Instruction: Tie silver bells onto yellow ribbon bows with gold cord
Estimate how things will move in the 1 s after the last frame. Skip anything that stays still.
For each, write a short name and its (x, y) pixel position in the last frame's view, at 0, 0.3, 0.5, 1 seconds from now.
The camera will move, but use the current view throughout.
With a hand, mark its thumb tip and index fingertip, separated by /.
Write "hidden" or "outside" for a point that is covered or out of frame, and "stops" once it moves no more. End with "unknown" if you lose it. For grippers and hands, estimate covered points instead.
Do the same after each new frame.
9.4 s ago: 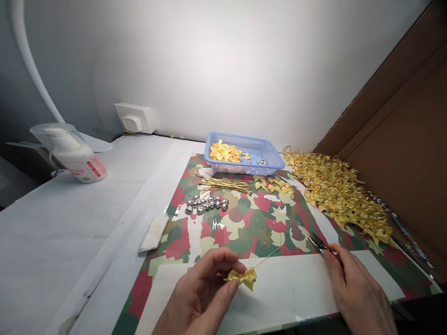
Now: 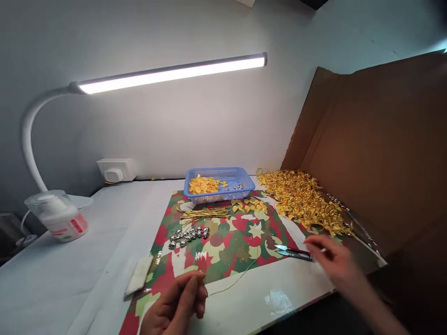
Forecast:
loose length of gold cord: (243, 274) (244, 275) (241, 281) (253, 271)
right hand: (309, 243)/(307, 244) (263, 261)/(254, 263) (257, 265)/(257, 274) (265, 258)/(265, 266)

